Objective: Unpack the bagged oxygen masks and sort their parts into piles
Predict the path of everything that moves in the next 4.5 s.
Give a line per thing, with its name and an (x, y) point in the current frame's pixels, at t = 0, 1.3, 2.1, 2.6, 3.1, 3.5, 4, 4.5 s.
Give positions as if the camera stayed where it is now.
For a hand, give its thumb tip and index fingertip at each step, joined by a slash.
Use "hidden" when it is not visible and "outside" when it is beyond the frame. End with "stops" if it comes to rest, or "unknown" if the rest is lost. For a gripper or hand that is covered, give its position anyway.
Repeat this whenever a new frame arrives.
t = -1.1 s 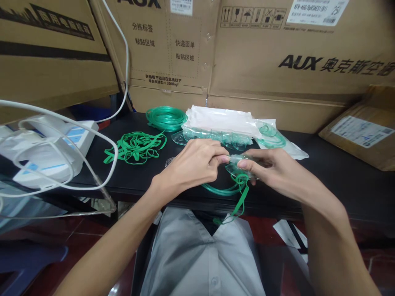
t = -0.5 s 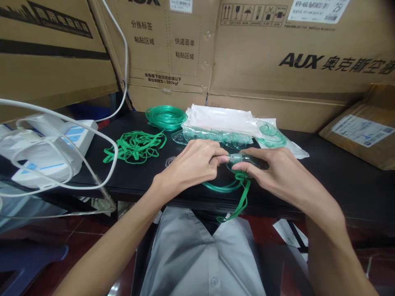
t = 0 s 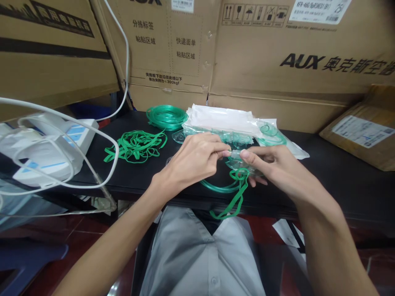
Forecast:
clear oxygen mask with green strap: (239, 162) (242, 162) (238, 159) (237, 156) (235, 162) (238, 145) (236, 143) (240, 141)
left hand: (223, 151)/(230, 154) (228, 151)/(230, 156) (227, 150)/(226, 158) (229, 148)/(223, 159) (225, 151)/(225, 157) (219, 136)/(217, 150) (219, 132)/(216, 146) (243, 151)/(246, 133)
right hand: (238, 156)/(244, 174) (240, 156)/(251, 175) (233, 160)/(243, 167) (232, 160)/(237, 160) (232, 159)/(236, 166) (247, 160)/(242, 138) (255, 149)/(242, 134) (254, 141)/(248, 132)

